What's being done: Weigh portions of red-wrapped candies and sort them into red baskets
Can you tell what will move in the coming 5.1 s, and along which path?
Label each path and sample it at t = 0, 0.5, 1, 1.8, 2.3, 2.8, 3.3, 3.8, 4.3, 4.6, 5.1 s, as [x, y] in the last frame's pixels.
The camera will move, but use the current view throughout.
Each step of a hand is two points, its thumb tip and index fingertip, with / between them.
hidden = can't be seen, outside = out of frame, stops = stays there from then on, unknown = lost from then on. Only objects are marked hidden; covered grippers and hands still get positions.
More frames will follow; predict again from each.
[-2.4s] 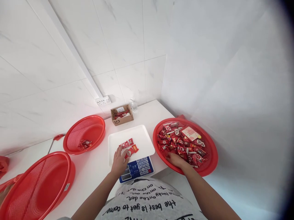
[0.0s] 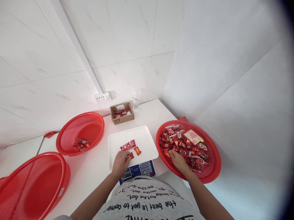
red and gold candy: [167, 153] [167, 155] [167, 155] [166, 156] [170, 156] [171, 161] hidden hidden hidden hidden hidden
left hand: [129, 156]/[131, 155] [128, 154]/[127, 147] [136, 152]/[133, 142] [137, 149]/[133, 141] [134, 152]/[134, 143] [130, 156]/[131, 146] [132, 158]/[133, 149] stops
right hand: [170, 151]/[169, 156] [169, 152]/[168, 156] [168, 152]/[167, 157] [168, 153]/[166, 157] [170, 156]/[170, 157] [175, 154]/[172, 149] [171, 157]/[168, 150] [166, 152]/[165, 141] [163, 147]/[165, 138] [163, 148]/[162, 141] [177, 155]/[174, 152]

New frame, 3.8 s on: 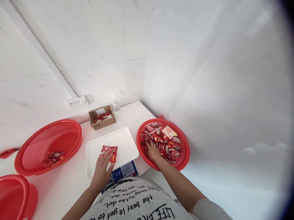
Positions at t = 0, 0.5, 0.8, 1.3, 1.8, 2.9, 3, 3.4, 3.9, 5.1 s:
left hand: [112, 164]/[113, 155] [112, 164]/[112, 155] [112, 164]/[113, 155] [113, 164]/[114, 155] [115, 164]/[117, 155] [117, 162]/[118, 154] [117, 161]/[119, 154] [119, 159]/[120, 152] [118, 161]/[119, 154] [116, 163]/[117, 156]
right hand: [147, 151]/[146, 141] [145, 146]/[147, 138] [145, 148]/[143, 140] [156, 152]/[153, 149] [160, 162]/[155, 147] [162, 137]/[162, 133] [163, 137]/[163, 133] [163, 161]/[160, 151] [156, 153]/[153, 149] [154, 146]/[153, 141]

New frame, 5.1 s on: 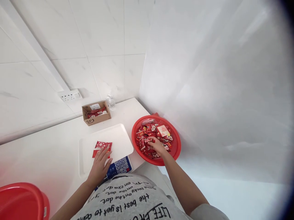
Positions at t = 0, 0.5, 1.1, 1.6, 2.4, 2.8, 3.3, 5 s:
handful of small red candies: [103, 149] [103, 149] [103, 149] [104, 150] [98, 141] [92, 147] [57, 135] [69, 138]
left hand: [110, 159]/[112, 152] [111, 158]/[112, 151] [111, 159]/[112, 152] [110, 155]/[106, 145] [100, 140]/[100, 142] [91, 137]/[91, 141] [64, 134]/[62, 141] [109, 157]/[110, 153]
right hand: [148, 142]/[148, 137] [143, 151]/[140, 141] [159, 146]/[155, 140] [147, 150]/[147, 143] [144, 152]/[144, 150] [146, 151]/[145, 146] [147, 149]/[145, 146] [149, 148]/[148, 143]

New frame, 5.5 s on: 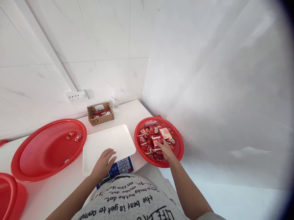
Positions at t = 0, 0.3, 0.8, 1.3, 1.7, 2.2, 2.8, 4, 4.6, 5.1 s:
handful of red candy packets: [156, 142] [142, 141] [120, 143] [118, 144] [117, 142] [113, 142] [110, 147] [110, 147] [111, 144] [109, 144]
left hand: [115, 157]/[116, 154] [115, 157]/[117, 153] [113, 159]/[113, 148] [120, 151]/[118, 141] [116, 150]/[115, 143] [120, 152]/[124, 145] [113, 159]/[116, 152] [110, 155]/[107, 146] [120, 147]/[116, 138] [119, 146]/[111, 136]
right hand: [155, 140]/[159, 136] [143, 138]/[144, 134] [124, 136]/[123, 137] [125, 139]/[125, 135] [127, 144]/[125, 139] [151, 154]/[150, 149] [146, 151]/[148, 145] [123, 146]/[123, 139] [144, 152]/[143, 148] [144, 152]/[142, 149]

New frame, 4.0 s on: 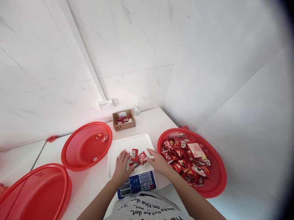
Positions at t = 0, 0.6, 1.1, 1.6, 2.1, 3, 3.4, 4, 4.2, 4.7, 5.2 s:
red plastic mesh basket: [87, 145] [87, 145] [87, 145] [87, 145] [87, 145] [87, 145] [87, 145] [89, 149] [84, 153] [43, 161] [87, 146]
handful of red candy packets: [136, 158] [135, 154] [132, 153] [128, 153] stops
small orange-red candy: hidden hidden hidden hidden hidden [155, 152] [139, 155] stops
left hand: [132, 164]/[130, 153] [142, 158]/[138, 147] [141, 156]/[134, 144] [133, 157]/[127, 143] [123, 159]/[119, 148] [112, 172]/[111, 161] [109, 172]/[106, 162] [66, 164]/[55, 164] [58, 167]/[49, 161] [50, 181]/[60, 168] [74, 171]/[82, 159]
right hand: [146, 157]/[146, 149] [169, 169]/[167, 163] [169, 169]/[167, 164] [169, 169]/[166, 165] [168, 167]/[167, 166] [153, 154]/[152, 155] [150, 154]/[149, 148] [159, 161]/[162, 154] [159, 161]/[163, 154] stops

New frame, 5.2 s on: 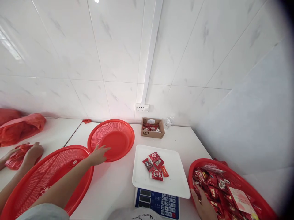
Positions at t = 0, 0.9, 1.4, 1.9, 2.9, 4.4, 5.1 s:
handful of red candy packets: [154, 166] [154, 166] [154, 161] [157, 163] [123, 143] stops
left hand: [104, 158]/[111, 149] [142, 166]/[142, 153] [167, 176]/[166, 165] [166, 167]/[164, 162] [128, 133]/[127, 131] [139, 162]/[137, 151] [140, 165]/[138, 157]
right hand: [192, 190]/[194, 185] [192, 189]/[193, 183] [192, 189]/[192, 183] [193, 189]/[192, 183] [192, 190]/[191, 184] [195, 193]/[197, 182] [193, 188]/[190, 177]

